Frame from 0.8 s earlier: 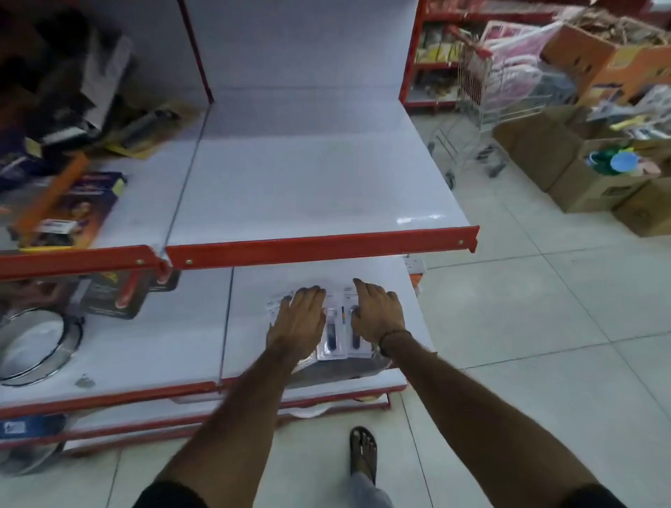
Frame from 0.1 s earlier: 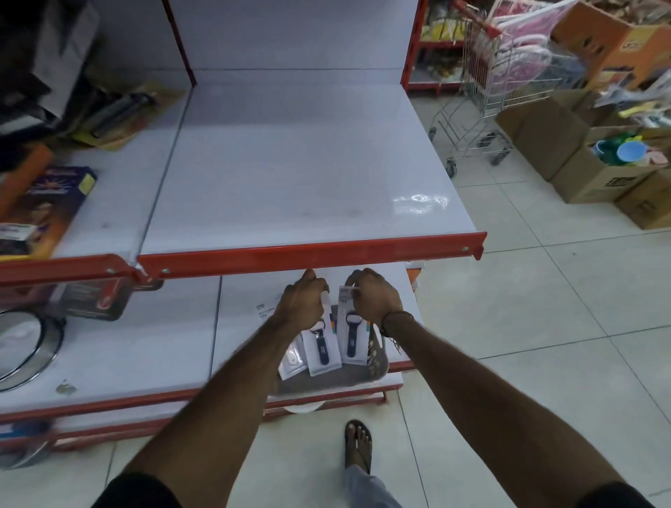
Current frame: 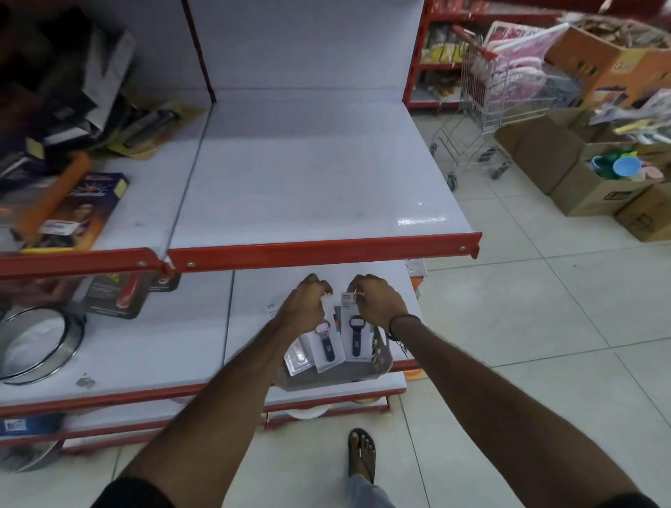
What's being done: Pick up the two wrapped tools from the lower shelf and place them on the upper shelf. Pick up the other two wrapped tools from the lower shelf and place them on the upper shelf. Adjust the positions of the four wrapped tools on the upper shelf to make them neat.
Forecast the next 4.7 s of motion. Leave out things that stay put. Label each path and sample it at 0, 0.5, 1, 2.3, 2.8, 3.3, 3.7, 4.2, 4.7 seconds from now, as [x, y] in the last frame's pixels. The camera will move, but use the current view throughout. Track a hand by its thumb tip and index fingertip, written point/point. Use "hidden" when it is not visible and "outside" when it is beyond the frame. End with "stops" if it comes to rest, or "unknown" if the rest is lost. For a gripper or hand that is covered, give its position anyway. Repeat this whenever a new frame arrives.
packaged dark-handled bottle opener: [325, 337] [287, 297] [237, 171] [246, 210] stops
packaged dark-handled bottle opener: [356, 330] [347, 303] [308, 168] [302, 214] stops
packaged white-handled bottle opener: [295, 354] [295, 354] [295, 354] [295, 354] [295, 354] [296, 340] [322, 323] [340, 177] [343, 210]
packaged white-handled bottle opener: hidden [313, 330] [313, 330] [313, 330] [313, 330] [320, 327] [348, 307] [408, 182] [392, 202]
left hand: [316, 305]/[328, 290] [269, 251]/[297, 230] [215, 110]/[252, 99] [287, 343]/[276, 327] [287, 317]/[278, 294] [294, 313]/[288, 298] [315, 288]/[321, 268] [325, 123]/[337, 111] [327, 172]/[327, 157]
right hand: [359, 298]/[353, 292] [354, 251]/[339, 242] [316, 102]/[297, 95] [315, 327]/[314, 311] [297, 307]/[291, 282] [313, 297]/[307, 288] [357, 270]/[347, 257] [426, 125]/[416, 114] [395, 163]/[386, 150]

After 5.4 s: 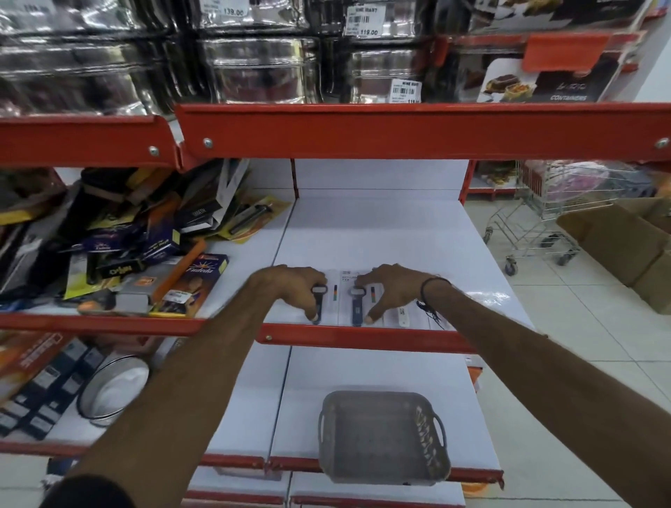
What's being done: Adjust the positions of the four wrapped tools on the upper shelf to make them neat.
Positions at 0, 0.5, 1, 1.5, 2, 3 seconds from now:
packaged dark-handled bottle opener: [319, 300] [318, 302] [322, 304] [332, 299] stops
packaged white-handled bottle opener: [401, 311] [401, 311] [401, 301] [392, 301] stops
packaged white-handled bottle opener: hidden hidden [447, 310] [447, 310] [439, 300] [432, 304]
left hand: [315, 319]/[324, 279] [335, 319]/[337, 276] [335, 322]/[342, 280] [359, 321]/[350, 280] [363, 309]/[363, 268] [393, 322]/[388, 290]
right hand: [364, 319]/[357, 281] [361, 319]/[353, 280] [415, 325]/[402, 275] [403, 324]/[389, 278] [432, 318]/[416, 264] [437, 323]/[423, 278]

